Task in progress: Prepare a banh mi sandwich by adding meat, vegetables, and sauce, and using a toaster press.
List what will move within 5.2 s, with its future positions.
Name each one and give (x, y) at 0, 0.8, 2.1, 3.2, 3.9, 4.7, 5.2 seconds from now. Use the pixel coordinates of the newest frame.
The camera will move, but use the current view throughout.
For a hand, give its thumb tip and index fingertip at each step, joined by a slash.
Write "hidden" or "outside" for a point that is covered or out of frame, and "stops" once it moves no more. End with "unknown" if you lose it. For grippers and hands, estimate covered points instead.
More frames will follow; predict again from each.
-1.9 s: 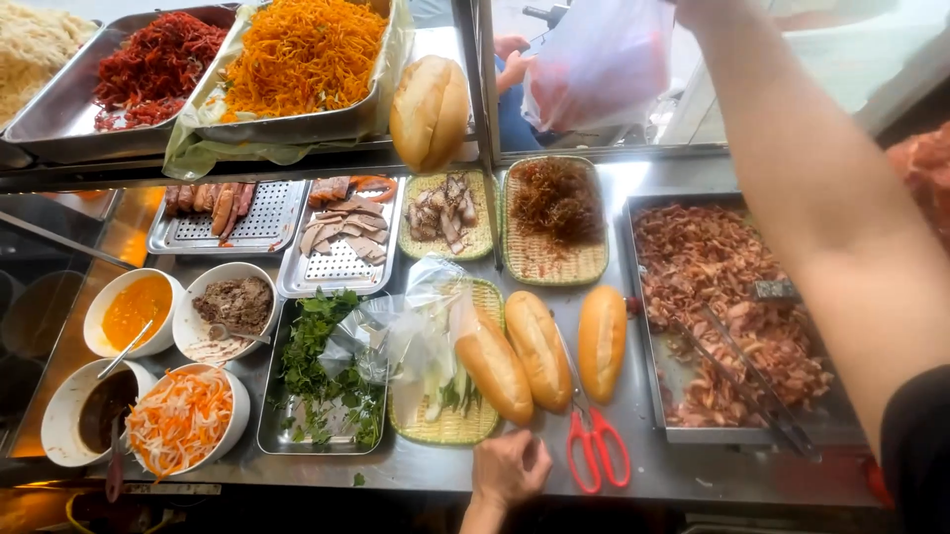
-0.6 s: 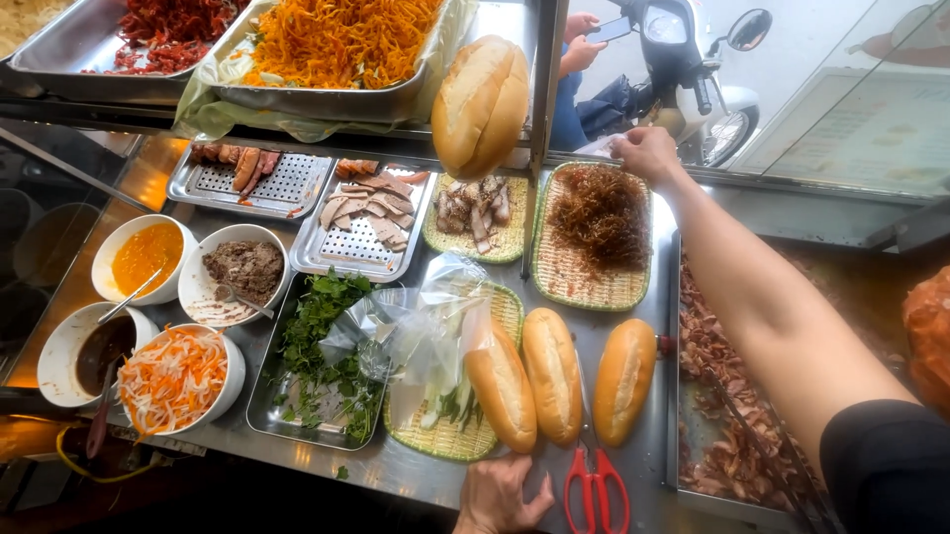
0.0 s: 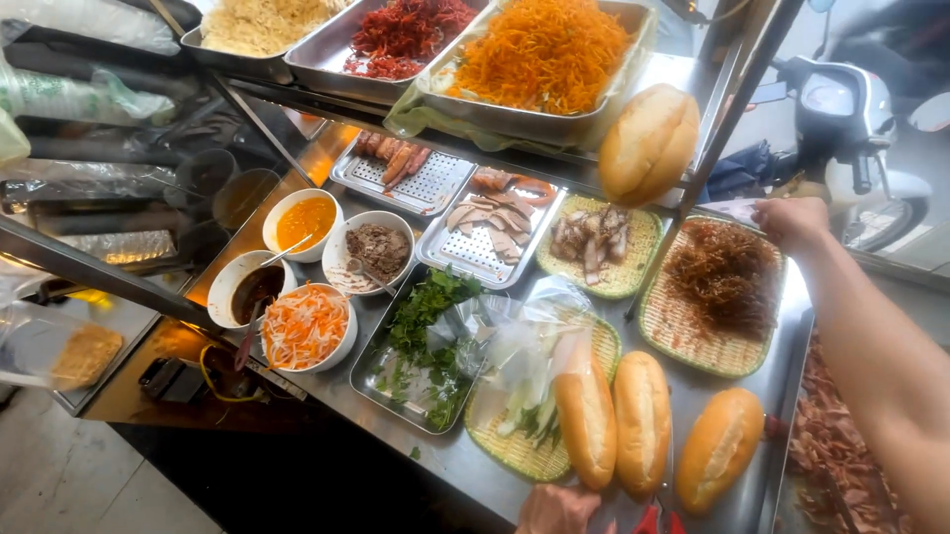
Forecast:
baguette roll: (585, 415) (585, 415) (585, 415) (585, 415) (585, 415) (572, 458) (577, 446)
left hand: (606, 518)/(589, 511) (605, 523)/(590, 508) (603, 531)/(580, 527) outside outside (454, 486)/(471, 466) (574, 522)/(564, 436)
right hand: (757, 206)/(756, 212) (743, 158)/(740, 167) (717, 210)/(714, 204) outside outside (527, 489)/(597, 498) outside

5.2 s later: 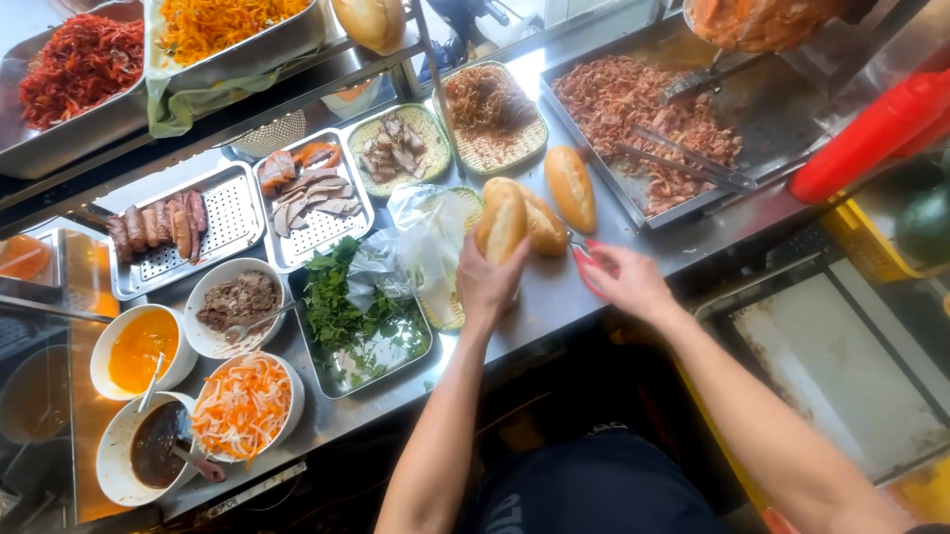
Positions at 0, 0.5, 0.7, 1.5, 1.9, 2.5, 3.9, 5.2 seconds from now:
baguette roll: (570, 188) (570, 188) (574, 190) (448, 245) (462, 239) (458, 232) (538, 262) (568, 190)
red-handled scissors: (585, 252) (654, 295) (694, 302) (600, 319) (590, 316) (605, 317) (593, 278) (584, 187)
left hand: (538, 244)/(491, 225) (550, 208)/(557, 177) (577, 192)/(593, 172) (394, 248)/(427, 220) (415, 228)/(444, 219) (417, 225)/(446, 219) (532, 251)/(500, 233) (559, 248)/(520, 255)
right hand: (586, 268)/(588, 249) (686, 319)/(671, 292) (730, 322)/(702, 301) (611, 322)/(583, 337) (603, 322)/(575, 337) (623, 321)/(593, 337) (600, 251)/(603, 288) (584, 212)/(596, 187)

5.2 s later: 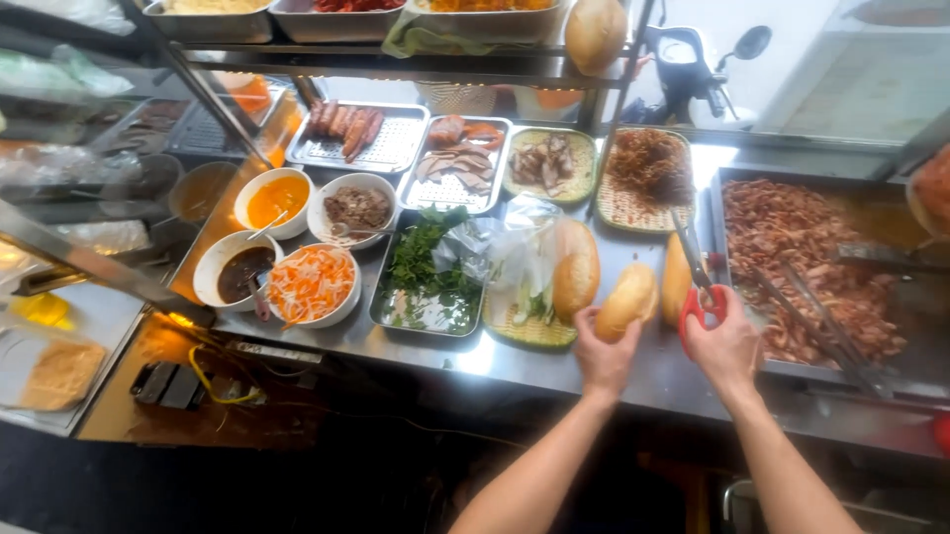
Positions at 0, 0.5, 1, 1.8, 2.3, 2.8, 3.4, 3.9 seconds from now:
baguette roll: (574, 268) (574, 268) (574, 268) (574, 268) (574, 268) (583, 260) (567, 287) (583, 247)
baguette roll: (626, 301) (591, 279) (557, 249) (593, 278) (606, 302) (639, 318) (641, 277) (641, 277)
red-handled scissors: (701, 288) (638, 325) (645, 409) (639, 359) (662, 352) (668, 354) (641, 348) (648, 347)
clear plastic sheet: (505, 249) (505, 249) (505, 249) (505, 249) (505, 249) (505, 249) (528, 262) (534, 270)
left hand: (639, 321)/(599, 306) (571, 264)/(572, 260) (539, 221)/(536, 230) (575, 260)/(582, 267) (603, 284)/(594, 276) (595, 287)/(563, 272) (566, 307)/(559, 281) (602, 328)/(524, 226)
right hand: (684, 305)/(711, 291) (613, 341)/(637, 308) (643, 405)/(625, 422) (622, 351)/(624, 388) (646, 332)/(650, 392) (634, 349)/(668, 332) (627, 346)/(631, 342) (633, 345)/(635, 344)

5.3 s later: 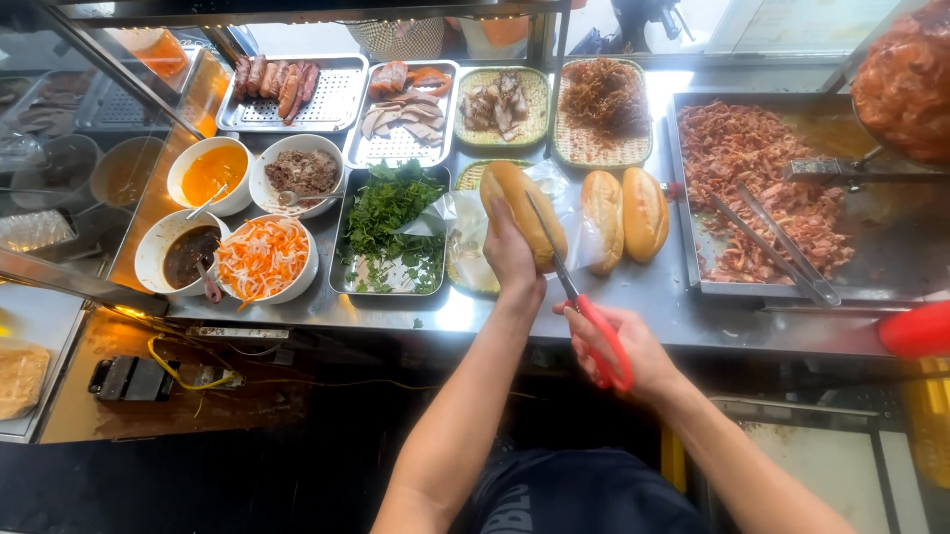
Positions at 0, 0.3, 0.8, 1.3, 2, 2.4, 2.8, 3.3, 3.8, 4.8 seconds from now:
baguette roll: (524, 214) (530, 218) (541, 224) (563, 224) (629, 199) stops
red-handled scissors: (582, 309) (589, 290) (601, 291) (647, 293) (725, 259) stops
left hand: (496, 190)/(499, 195) (511, 200)/(518, 199) (532, 217)/(542, 203) (563, 210)/(554, 203) (601, 217)/(611, 226) (477, 294)/(450, 251) outside outside outside outside
right hand: (570, 306)/(573, 334) (589, 280)/(578, 311) (606, 272)/(588, 304) (646, 277)/(643, 317) (725, 280)/(738, 267) (577, 252)/(582, 233) (137, 418)/(138, 394) outside outside outside

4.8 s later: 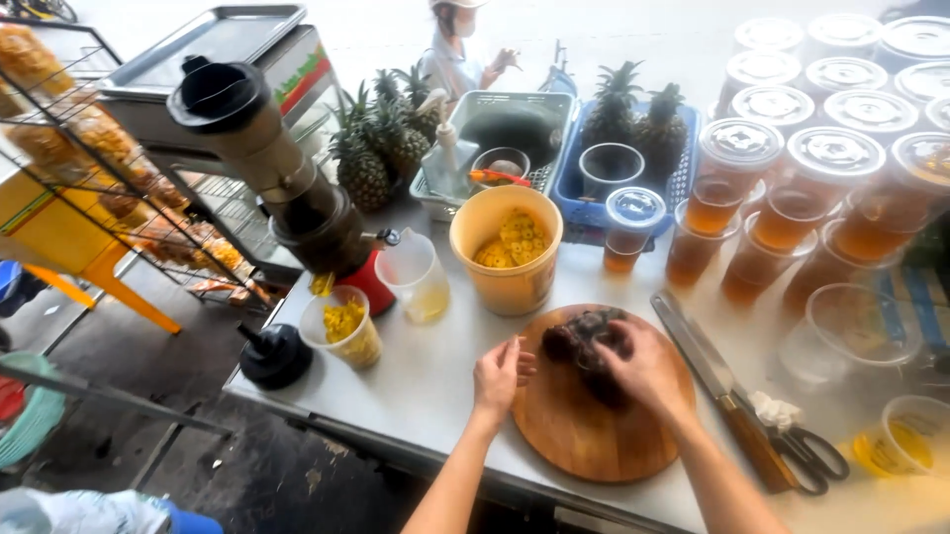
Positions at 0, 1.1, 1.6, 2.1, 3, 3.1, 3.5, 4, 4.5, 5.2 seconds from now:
dark patterned cloth: (589, 350) (594, 340) (592, 333) (595, 334) (653, 343) (653, 343) hidden hidden hidden hidden
left hand: (517, 339)/(527, 342) (553, 337)/(542, 345) (549, 327)/(541, 340) (550, 324)/(554, 316) (646, 385)/(663, 376) (806, 495)/(841, 477) unknown
right hand: (602, 347)/(615, 323) (598, 321)/(613, 324) (595, 317)/(610, 321) (600, 318)/(613, 322) (879, 461)/(866, 441) outside unknown

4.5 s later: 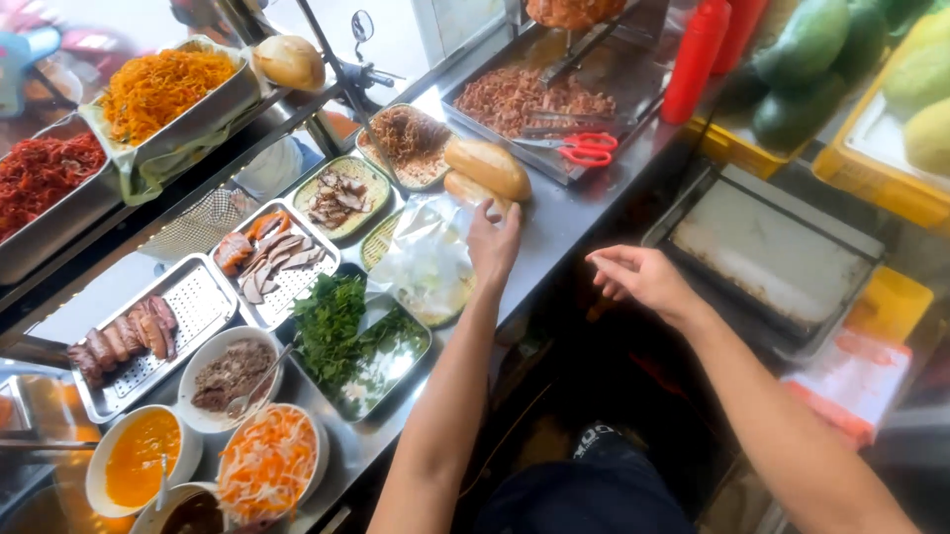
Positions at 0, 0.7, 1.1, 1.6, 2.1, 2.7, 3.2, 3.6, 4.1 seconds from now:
baguette roll: (487, 166) (506, 166) (477, 194) (332, 302) (139, 530) outside outside outside outside
metal spoon: (163, 481) (163, 481) (163, 481) (163, 481) (147, 467) (126, 451) (125, 492) (144, 473) (201, 506)
left hand: (515, 207)/(491, 204) (520, 156)/(492, 143) (469, 205)/(471, 170) (331, 349)/(258, 311) outside outside outside outside outside
right hand: (599, 261)/(594, 258) (521, 132)/(514, 124) (486, 156)/(470, 126) (342, 301)/(308, 238) (121, 500)/(90, 488) (109, 460)/(112, 458) (102, 489)/(117, 488) (138, 434)/(144, 443) (213, 463)/(202, 474)

